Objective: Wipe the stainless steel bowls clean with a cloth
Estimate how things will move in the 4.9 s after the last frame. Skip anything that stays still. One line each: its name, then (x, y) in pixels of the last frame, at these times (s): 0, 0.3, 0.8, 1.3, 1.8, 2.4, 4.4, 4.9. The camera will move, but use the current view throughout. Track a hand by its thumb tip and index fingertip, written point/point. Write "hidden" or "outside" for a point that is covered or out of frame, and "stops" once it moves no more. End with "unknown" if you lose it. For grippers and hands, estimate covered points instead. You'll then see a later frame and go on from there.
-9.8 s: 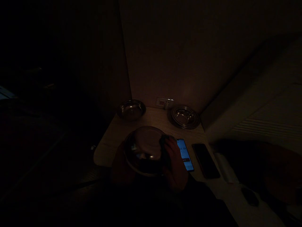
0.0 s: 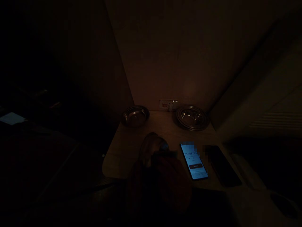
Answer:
stainless steel bowl: (153, 151) (153, 151) (154, 150) (155, 149) (159, 146) (160, 146) (162, 149) (160, 149)
dark cleaning cloth: (164, 155) (165, 155) (166, 159) (166, 154) (168, 152) (169, 150) (167, 149) (167, 142)
right hand: (161, 175)/(153, 166) (162, 175)/(153, 166) (161, 181)/(152, 171) (162, 178)/(152, 170) (164, 176)/(156, 168) (167, 181)/(160, 163) (164, 160)/(157, 152) (164, 154)/(157, 146)

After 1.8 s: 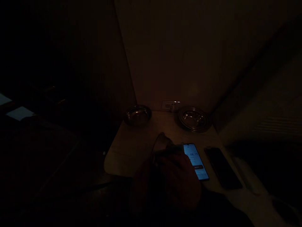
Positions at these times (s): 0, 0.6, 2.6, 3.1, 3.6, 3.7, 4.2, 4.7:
dark cleaning cloth: (170, 151) (171, 149) (169, 148) (169, 141) hidden hidden hidden (172, 150)
left hand: (149, 161)/(152, 154) (154, 171)/(154, 161) (155, 158)/(157, 152) (154, 159)/(156, 153) (150, 158)/(152, 150) (151, 158)/(153, 151) (152, 159)/(154, 154) (153, 161)/(154, 156)
right hand: (165, 174)/(157, 166) (168, 178)/(161, 161) (165, 159)/(159, 150) (165, 153)/(159, 144) (160, 168)/(153, 164) (159, 169)/(152, 166) (163, 162)/(158, 154) (165, 162)/(161, 155)

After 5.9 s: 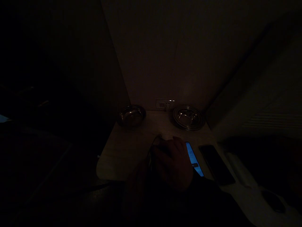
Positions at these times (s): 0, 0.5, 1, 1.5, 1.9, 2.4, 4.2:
dark cleaning cloth: (162, 146) (162, 145) (162, 143) (162, 154) (162, 150) hidden hidden
left hand: (147, 164)/(148, 156) (147, 162)/(148, 155) (146, 162)/(148, 156) (145, 159)/(145, 150) (144, 162)/(146, 158) (145, 161)/(147, 155) unknown
right hand: (156, 160)/(151, 153) (156, 159)/(151, 150) (156, 156)/(151, 148) (153, 170)/(145, 161) (159, 162)/(152, 152) (161, 159)/(154, 151) (157, 185)/(150, 171)

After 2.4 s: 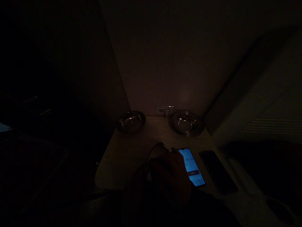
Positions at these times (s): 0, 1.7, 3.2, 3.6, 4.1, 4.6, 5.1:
stainless steel bowl: (155, 156) hidden (155, 157) (153, 156) (151, 163) (152, 157) (153, 155)
right hand: (160, 167)/(154, 158) (157, 194)/(150, 179) (163, 172)/(156, 161) (158, 171)/(151, 161) (156, 167)/(150, 157) (155, 173)/(148, 163) (153, 170)/(147, 160)

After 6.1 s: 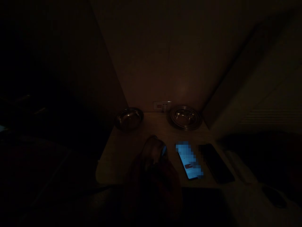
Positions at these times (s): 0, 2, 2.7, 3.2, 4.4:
dark cleaning cloth: (156, 169) (164, 157) (161, 149) (161, 161) (165, 153)
left hand: (141, 160)/(146, 157) (148, 171)/(149, 162) (146, 169)/(147, 160) (145, 170)/(146, 160) unknown
right hand: (157, 182)/(154, 169) (160, 171)/(152, 159) (158, 169)/(151, 154) (151, 182)/(143, 172) (159, 173)/(151, 159)

